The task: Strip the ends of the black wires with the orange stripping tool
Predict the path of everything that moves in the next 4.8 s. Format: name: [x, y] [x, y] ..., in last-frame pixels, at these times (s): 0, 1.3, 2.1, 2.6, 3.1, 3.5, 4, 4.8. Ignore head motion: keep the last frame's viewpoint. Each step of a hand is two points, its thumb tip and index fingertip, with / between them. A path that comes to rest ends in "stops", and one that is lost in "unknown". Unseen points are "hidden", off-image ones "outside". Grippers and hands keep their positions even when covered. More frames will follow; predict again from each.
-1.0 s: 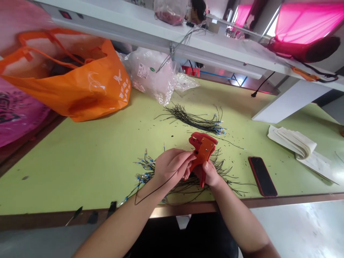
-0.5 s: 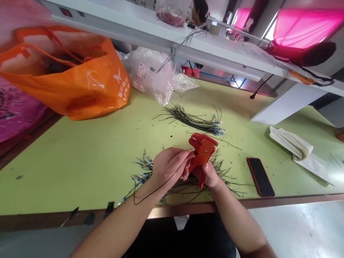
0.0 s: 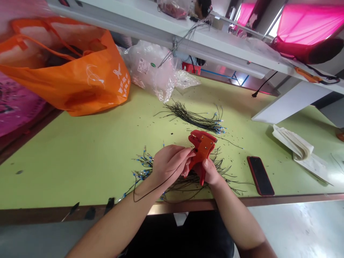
orange wire stripping tool: [203, 150] [203, 151] [248, 145] [264, 151] [258, 148] [246, 144] [229, 138] [226, 138]
black wire with blue tip: [152, 191] [153, 189] [170, 160] hidden hidden hidden hidden hidden
left hand: [188, 153]/[194, 152] [190, 152]/[194, 152] [200, 150]/[198, 152] [222, 185]/[221, 183] [188, 163]/[189, 160] [202, 179]/[203, 169] [185, 128]/[186, 130] [197, 121]/[195, 123]
right hand: [205, 161]/[188, 168] [204, 162]/[193, 169] [264, 153]/[241, 157] [281, 160]/[255, 162] [271, 153]/[248, 155] [250, 146]/[235, 150] [230, 135]/[225, 138] [228, 134]/[222, 137]

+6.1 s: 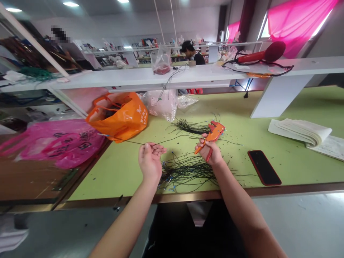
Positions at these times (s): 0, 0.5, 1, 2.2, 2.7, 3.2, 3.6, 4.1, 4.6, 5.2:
orange wire stripping tool: [212, 137] [202, 144] [208, 139] [197, 148] [197, 147] [197, 147] [195, 150] [196, 149] [197, 148] [193, 147]
black wire with blue tip: [144, 144] [160, 159] [159, 142] [157, 152] [159, 153] [159, 153] [157, 153] [159, 156] [161, 153] [159, 152]
left hand: [150, 143]/[153, 145] [183, 147]/[184, 143] [182, 133]/[182, 133] [180, 137]/[180, 139] [183, 138]/[184, 141] [182, 138]/[183, 140] [180, 138]/[184, 140] [182, 138]/[186, 139] [182, 138]/[187, 137] [196, 144]/[202, 149]
right hand: [206, 142]/[207, 138] [197, 153]/[197, 152] [203, 147]/[199, 147] [198, 154]/[193, 161] [198, 152]/[194, 161] [199, 153]/[196, 161] [198, 158]/[191, 165] [197, 155]/[191, 163] [198, 153]/[195, 161] [193, 156]/[189, 164]

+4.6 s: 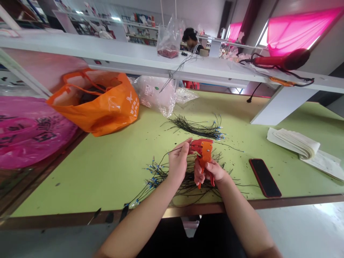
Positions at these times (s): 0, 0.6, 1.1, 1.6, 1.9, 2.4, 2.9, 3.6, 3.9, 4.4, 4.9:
orange wire stripping tool: [205, 156] [200, 155] [199, 154] [202, 153] [203, 155] [200, 155] [225, 144] [204, 151] [203, 152] [206, 152] [207, 153]
black wire with blue tip: [161, 160] [157, 157] [167, 154] [151, 155] [150, 158] [152, 156] [143, 152] [160, 170] [160, 170] [165, 172] [164, 177]
left hand: [189, 144]/[192, 141] [205, 153]/[208, 156] [201, 149]/[205, 155] [185, 140]/[183, 143] [186, 142]/[183, 145] [182, 141]/[179, 145] [168, 133]/[167, 138] [195, 152]/[197, 152] [196, 154]/[198, 153] [199, 157]/[202, 156] [200, 160]/[202, 159]
right hand: [207, 164]/[201, 171] [201, 166]/[192, 173] [197, 160]/[191, 170] [201, 160]/[195, 170] [202, 160]/[197, 173] [204, 160]/[197, 173] [234, 146]/[216, 152] [209, 156]/[192, 165] [210, 157]/[190, 165] [209, 158]/[193, 158] [209, 160]/[195, 156]

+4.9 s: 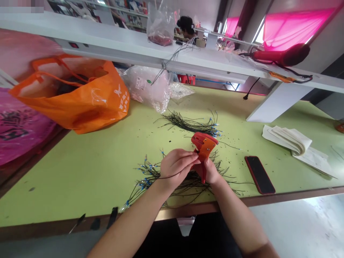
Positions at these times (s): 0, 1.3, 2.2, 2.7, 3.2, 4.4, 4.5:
orange wire stripping tool: [204, 152] [205, 152] [206, 151] [236, 149] [251, 152] [230, 147] [228, 147]
black wire with blue tip: [157, 179] [157, 177] [157, 175] [166, 162] hidden hidden hidden
left hand: [196, 160]/[198, 159] [196, 159]/[198, 160] [196, 158]/[198, 158] [201, 152]/[199, 154] unknown
right hand: [205, 159]/[190, 155] [209, 160]/[191, 168] [208, 160]/[197, 169] [250, 152]/[228, 163] [269, 159]/[244, 171] [240, 146]/[223, 159] [237, 146]/[221, 159]

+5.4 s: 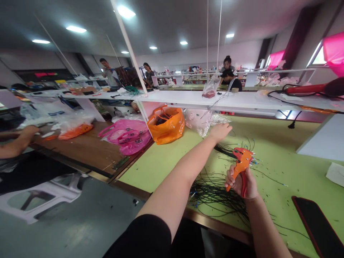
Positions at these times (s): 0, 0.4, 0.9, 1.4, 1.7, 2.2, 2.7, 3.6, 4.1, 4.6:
orange wire stripping tool: [240, 166] [245, 166] [238, 165] [237, 168] [242, 168] [246, 168] [238, 166] [226, 173] stops
black wire with blue tip: [234, 134] [225, 140] [207, 155] [195, 161] [199, 165] [198, 163] [187, 157] [184, 159] stops
left hand: [227, 130]/[230, 131] [217, 138]/[218, 139] [196, 142]/[198, 146] [196, 160]/[199, 162] [202, 165]/[205, 165] [214, 160]/[214, 161] [213, 156]/[213, 157] [213, 159]/[214, 161] [213, 160]/[213, 160] [211, 158]/[212, 161]
right hand: [247, 167]/[234, 174] [249, 165]/[236, 169] [234, 169]/[228, 167] [229, 175]/[226, 169] [231, 173]/[228, 165] [236, 171]/[230, 162] [235, 170]/[226, 172] [228, 177]/[221, 189] [228, 176]/[221, 187] [226, 177]/[223, 187]

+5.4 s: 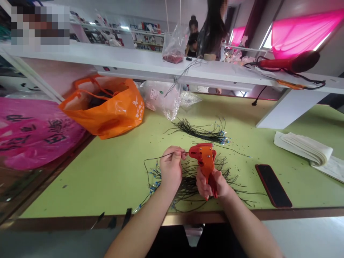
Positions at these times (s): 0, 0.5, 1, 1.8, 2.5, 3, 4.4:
black wire with blue tip: [149, 159] [153, 170] [161, 184] [159, 191] [158, 194] [158, 193] [160, 185]
left hand: [174, 147]/[175, 151] [184, 154]/[185, 155] [191, 161]/[193, 159] [196, 165]/[197, 162] [195, 166]/[198, 164] [195, 166]/[199, 165] [193, 163]/[195, 164]
right hand: [223, 172]/[210, 182] [212, 164]/[200, 166] [209, 165]/[194, 168] [208, 166]/[194, 171] [209, 167]/[198, 178] [209, 169]/[198, 179] [210, 166]/[204, 175]

